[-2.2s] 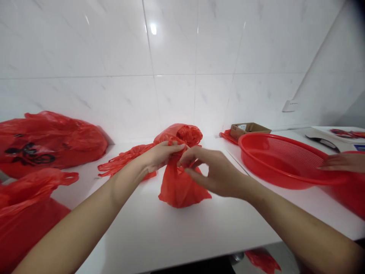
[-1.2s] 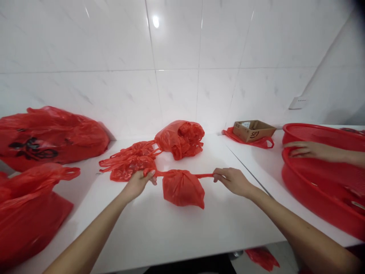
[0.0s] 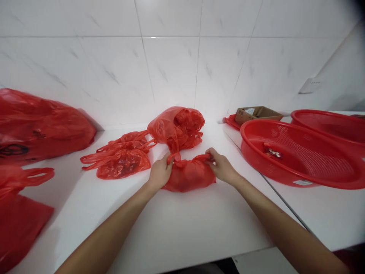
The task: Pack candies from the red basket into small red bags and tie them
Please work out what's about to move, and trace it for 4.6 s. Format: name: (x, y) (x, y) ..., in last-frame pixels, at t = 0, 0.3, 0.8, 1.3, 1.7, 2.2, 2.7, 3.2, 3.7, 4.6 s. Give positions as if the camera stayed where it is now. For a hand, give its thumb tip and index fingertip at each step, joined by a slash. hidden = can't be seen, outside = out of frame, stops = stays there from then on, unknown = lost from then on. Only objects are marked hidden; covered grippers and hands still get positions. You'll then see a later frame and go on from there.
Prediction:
small red plastic bag: (190, 174) (189, 175) (186, 179) (187, 176) (190, 173) (194, 182) (126, 173) (111, 177) stops
small red plastic bag: hidden hidden hidden hidden hidden hidden hidden hidden (229, 182) (251, 191)
small red plastic bag: hidden hidden hidden hidden hidden hidden hidden hidden (190, 162) (223, 176)
left hand: (173, 158)/(174, 161) (173, 160)/(171, 162) (172, 163)/(170, 164) (160, 161)/(159, 165) (162, 161)/(162, 161) (190, 178)/(189, 173) (123, 163)/(123, 157) (179, 152)/(182, 135) (173, 144)/(179, 136) (197, 164)/(198, 165)
right hand: (208, 163)/(206, 159) (203, 155)/(204, 154) (198, 166)/(198, 166) (204, 158)/(212, 169) (213, 154)/(219, 164) (212, 154)/(212, 155) (206, 160)/(206, 162) (189, 159)/(185, 158) (251, 203)/(245, 192) (263, 208)/(260, 202)

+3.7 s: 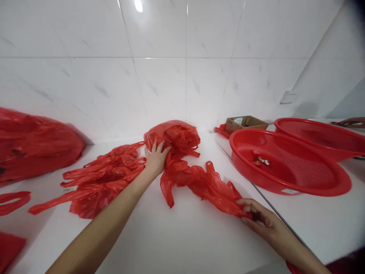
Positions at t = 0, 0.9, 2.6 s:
small red plastic bag: (221, 194) (243, 202) (208, 173)
small red plastic bag: (181, 175) (212, 190) (178, 144)
left hand: (164, 157)/(170, 148) (186, 178)/(187, 179) (184, 138)/(183, 134)
right hand: (243, 216)/(237, 204) (256, 221)/(252, 214) (196, 155)/(193, 147)

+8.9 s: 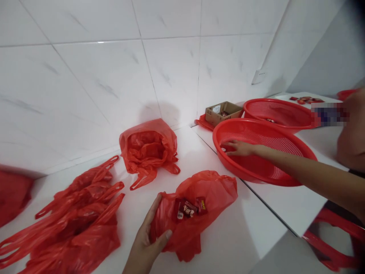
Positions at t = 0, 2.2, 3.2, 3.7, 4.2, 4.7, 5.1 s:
small red plastic bag: (193, 211) (193, 213) (179, 231) outside outside outside (145, 259)
dark red wrapped candy: (188, 208) (188, 208) (184, 231) hidden hidden hidden hidden
red wrapped candy: (201, 205) (201, 205) (198, 218) hidden hidden hidden hidden
pink wrapped candy: (224, 149) (234, 147) hidden hidden hidden hidden hidden
left hand: (169, 225)/(159, 195) (170, 222)/(153, 194) (121, 238)/(123, 237) outside unknown
right hand: (227, 154)/(225, 146) (261, 121)/(260, 124) (236, 179)/(236, 187) (232, 155)/(233, 171) (87, 248)/(88, 240) outside (136, 212)/(123, 206)

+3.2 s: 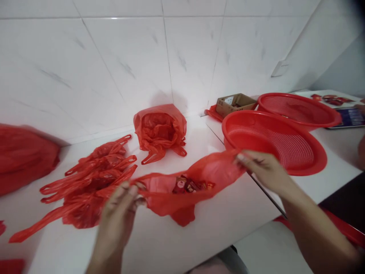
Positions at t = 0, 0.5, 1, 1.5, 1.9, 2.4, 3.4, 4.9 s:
small red plastic bag: (185, 190) (156, 190) (156, 201) (130, 216) (158, 202) (164, 200) (173, 195) (170, 183)
left hand: (140, 187)/(140, 188) (65, 137)/(76, 145) unknown
right hand: (240, 158)/(239, 166) (243, 124)/(242, 140) (135, 160)/(132, 160) (151, 201)/(148, 200) (154, 168)/(142, 163) (190, 172)/(194, 182) (179, 166)/(188, 169) (187, 163)/(193, 171)

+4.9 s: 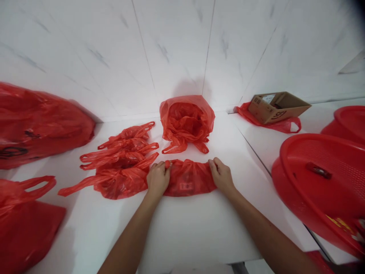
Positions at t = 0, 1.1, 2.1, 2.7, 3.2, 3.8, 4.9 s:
small red plastic bag: (189, 178) (209, 194) (116, 199) (112, 172) stops
small red plastic bag: hidden hidden hidden (182, 139) (184, 177) (191, 181) (199, 213)
left hand: (171, 165)/(170, 170) (203, 189)/(203, 187) (131, 209)/(132, 206) (138, 194)/(134, 180) (171, 179)/(173, 177) (170, 193)/(171, 185) (151, 213)/(164, 183)
right hand: (210, 161)/(215, 171) (226, 159)/(224, 167) (198, 163)/(197, 163) (206, 144)/(201, 137) (205, 173)/(200, 166) (219, 174)/(218, 173) (239, 221)/(213, 205)

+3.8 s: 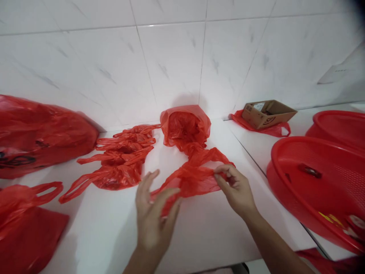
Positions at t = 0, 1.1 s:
small red plastic bag: (191, 181) (199, 213)
left hand: (172, 192)/(173, 185) (154, 214)/(166, 185)
right hand: (216, 174)/(215, 173) (238, 219)/(212, 205)

